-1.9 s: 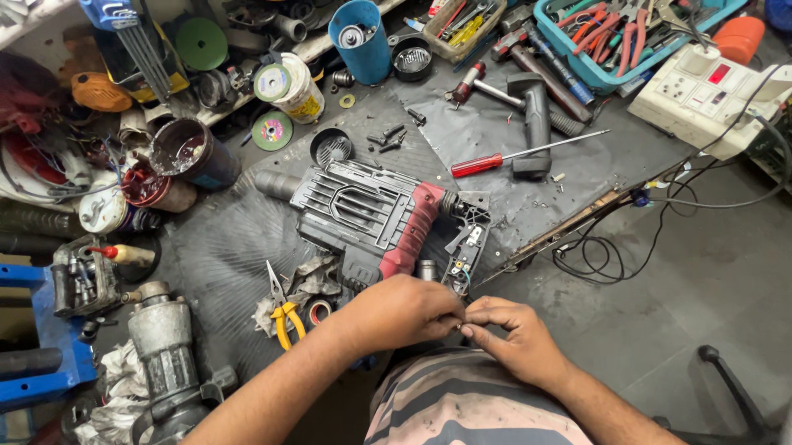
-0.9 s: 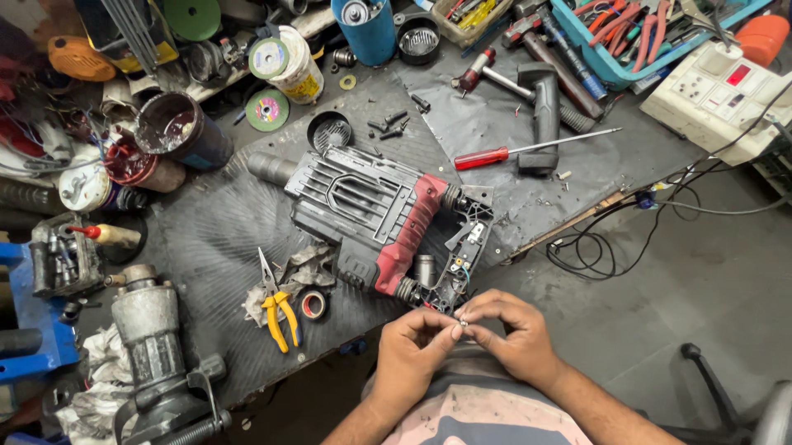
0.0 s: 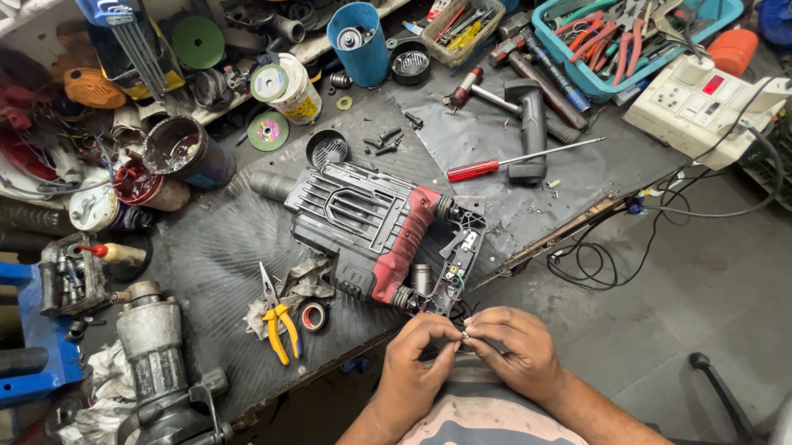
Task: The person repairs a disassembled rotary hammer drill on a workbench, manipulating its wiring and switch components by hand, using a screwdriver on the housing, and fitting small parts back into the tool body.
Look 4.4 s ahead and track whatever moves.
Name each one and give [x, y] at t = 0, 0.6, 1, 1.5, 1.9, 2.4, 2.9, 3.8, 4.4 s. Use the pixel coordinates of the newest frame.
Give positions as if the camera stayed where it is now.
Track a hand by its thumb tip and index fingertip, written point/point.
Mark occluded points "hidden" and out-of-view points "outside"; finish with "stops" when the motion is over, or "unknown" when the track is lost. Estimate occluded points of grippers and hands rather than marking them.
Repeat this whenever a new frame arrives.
power cord end with blue and brown wires: [464, 334] [462, 328] [462, 338] [463, 344] [467, 344] [461, 331] [462, 330] [455, 307] [462, 297]
left hand: [453, 346]/[452, 336] [449, 345]/[451, 329] [455, 352]/[452, 341] [453, 354]/[450, 348] [458, 351]/[455, 346] [458, 337]/[455, 330] [459, 342]/[458, 331] [445, 324]/[443, 306] [448, 279]/[439, 274]
right hand: [469, 341]/[473, 332] [464, 340]/[471, 331] [465, 347]/[473, 337] [466, 356]/[470, 343] [461, 350]/[474, 335] [467, 327]/[466, 331] [466, 331]/[472, 323] [462, 308]/[461, 296] [473, 310]/[461, 298]

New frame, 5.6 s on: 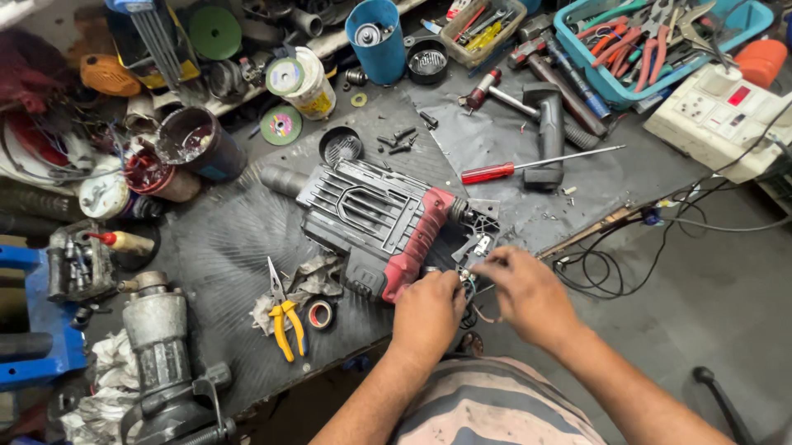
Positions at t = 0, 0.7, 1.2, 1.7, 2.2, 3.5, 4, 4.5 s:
red-handled screwdriver: [520, 167] [527, 149] [540, 198] [524, 216] [499, 220] [480, 226] [486, 233] [482, 237]
left hand: [461, 291]/[452, 292] [465, 290]/[456, 292] [463, 289]/[455, 288] [464, 287]/[454, 285] [465, 289]/[457, 287] [468, 295]/[465, 283] [467, 296]/[462, 287] [472, 303]/[462, 288]
right hand: [500, 284]/[478, 263] [514, 139]/[517, 133] [524, 215]/[524, 200] [509, 232]/[507, 218] [489, 236]/[486, 222] [470, 246]/[458, 224] [465, 252]/[476, 240] [471, 257]/[466, 246]

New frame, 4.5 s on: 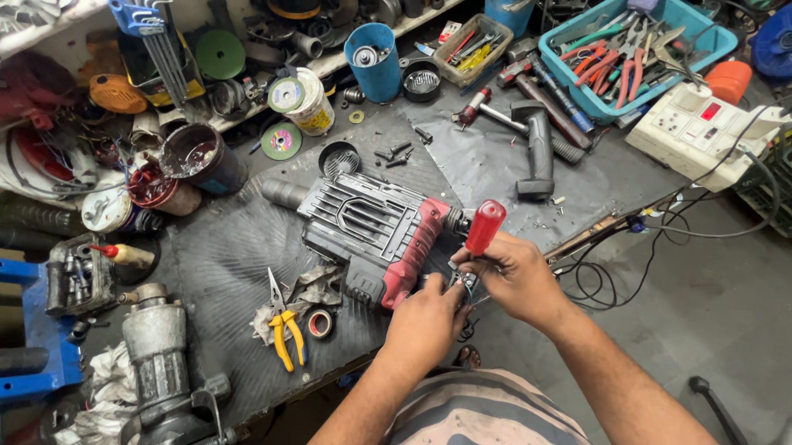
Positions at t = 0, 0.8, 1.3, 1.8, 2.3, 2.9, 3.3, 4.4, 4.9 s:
red-handled screwdriver: [476, 246] [504, 205] [488, 184] [520, 222] [511, 218] [499, 222] [488, 220] hidden hidden
left hand: [468, 311]/[458, 297] [510, 206]/[508, 179] [502, 188]/[501, 189] [549, 236]/[519, 232] [503, 225]/[507, 217] [472, 213]/[491, 210] [475, 198]/[478, 201] [463, 263]/[469, 265] [457, 274]/[467, 270]
right hand: [466, 265]/[461, 255] [461, 274]/[465, 241] [460, 284]/[477, 249] [450, 275]/[482, 244] [453, 282]/[482, 246] [451, 282]/[480, 246] [451, 284]/[468, 239] [451, 299]/[458, 278] [453, 302]/[453, 262]

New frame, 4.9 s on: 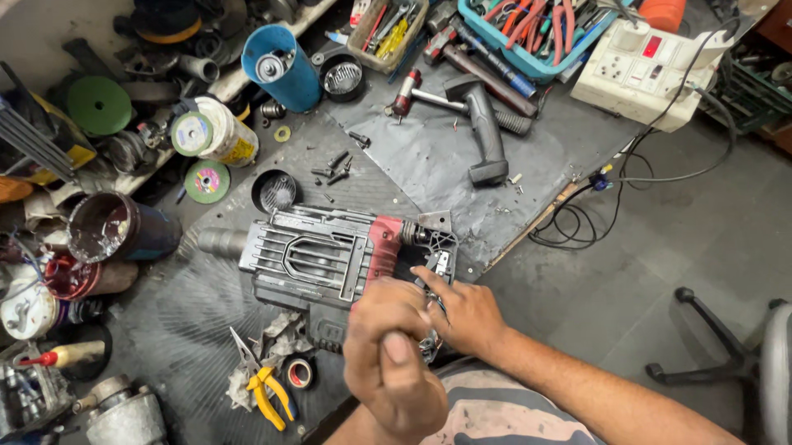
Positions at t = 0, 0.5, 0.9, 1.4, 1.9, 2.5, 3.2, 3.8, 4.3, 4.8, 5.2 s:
red-handled screwdriver: hidden hidden hidden [396, 295] [245, 315] [254, 306] [216, 354] stops
power cord end with blue and brown wires: hidden hidden hidden hidden [444, 311] [468, 327] [465, 340] [453, 331] [443, 339] [433, 341] [443, 343]
left hand: [404, 336]/[417, 319] [389, 326]/[394, 335] [380, 319]/[383, 331] [397, 279]/[420, 253] [278, 303]/[265, 273] [270, 323]/[236, 291] [451, 409]/[436, 354] [450, 395]/[429, 362] [453, 375]/[419, 345] [443, 358]/[413, 340] [450, 374]/[443, 351]
right hand: [429, 305]/[419, 264] [427, 303]/[419, 265] [427, 301]/[421, 262] [425, 286]/[420, 252] [473, 328]/[467, 280] [480, 342]/[476, 335] [475, 391]/[474, 369] [500, 351]/[491, 346] [495, 356]/[487, 348] [476, 357]/[462, 349] [464, 398]/[461, 387]

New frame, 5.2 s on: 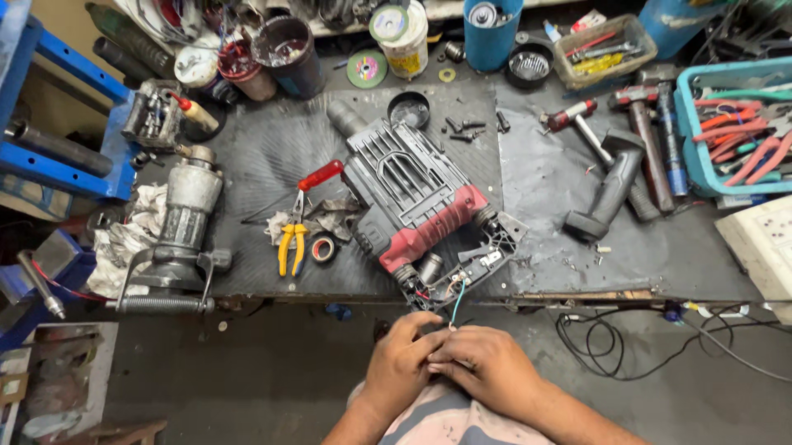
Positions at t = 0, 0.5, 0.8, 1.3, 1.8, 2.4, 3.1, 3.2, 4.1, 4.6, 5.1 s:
power cord end with blue and brown wires: [452, 323] [437, 293] [444, 294] [445, 311] [440, 312] [436, 300] [447, 313] [450, 314] [467, 316] [479, 317] [463, 297]
short red wire: [423, 295] [422, 288] [423, 284] [417, 285] [410, 294] [403, 297] [409, 294] [411, 293] [421, 294] stops
left hand: [436, 350]/[445, 329] [430, 297]/[427, 297] [438, 302]/[441, 303] [435, 318]/[439, 320] [433, 324]/[437, 320] [433, 310]/[437, 305] [453, 340]/[457, 341] [455, 344]/[459, 345] [462, 336]/[475, 338] [470, 335]/[483, 336] [461, 323]/[472, 324]
right hand: [436, 372]/[440, 363] [448, 300]/[449, 283] [451, 308]/[449, 295] [453, 319]/[453, 307] [449, 305]/[446, 294] [450, 298]/[432, 289] [467, 319]/[452, 309] [465, 323]/[456, 313] [485, 333]/[469, 316] [482, 326]/[491, 327] [477, 302]/[474, 286]

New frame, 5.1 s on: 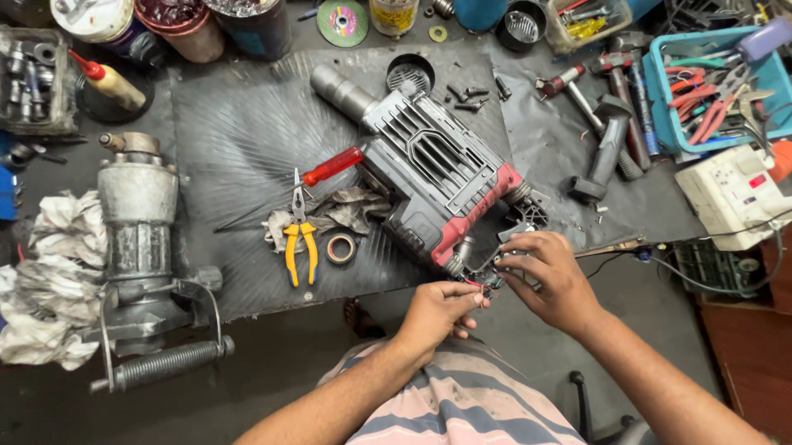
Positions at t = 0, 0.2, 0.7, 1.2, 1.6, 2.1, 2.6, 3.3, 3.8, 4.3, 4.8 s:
power cord end with blue and brown wires: [494, 274] [487, 279] [486, 278] [500, 286] [497, 290] [497, 290] [497, 288] [492, 296] [494, 293] [486, 296] [495, 289]
short red wire: [474, 284] [470, 285] [473, 289] [484, 297] [475, 294] [479, 300] [480, 293] [479, 296] [477, 291] [478, 299] [481, 297]
right hand: [504, 276]/[502, 262] [509, 285]/[486, 280] [496, 287]/[486, 281] [499, 301]/[498, 296] [495, 313]/[497, 307] [525, 310]/[530, 303] [509, 306]/[494, 297] [485, 314]/[480, 310] [500, 321]/[494, 304] [478, 318]/[478, 314] [490, 313]/[505, 298]

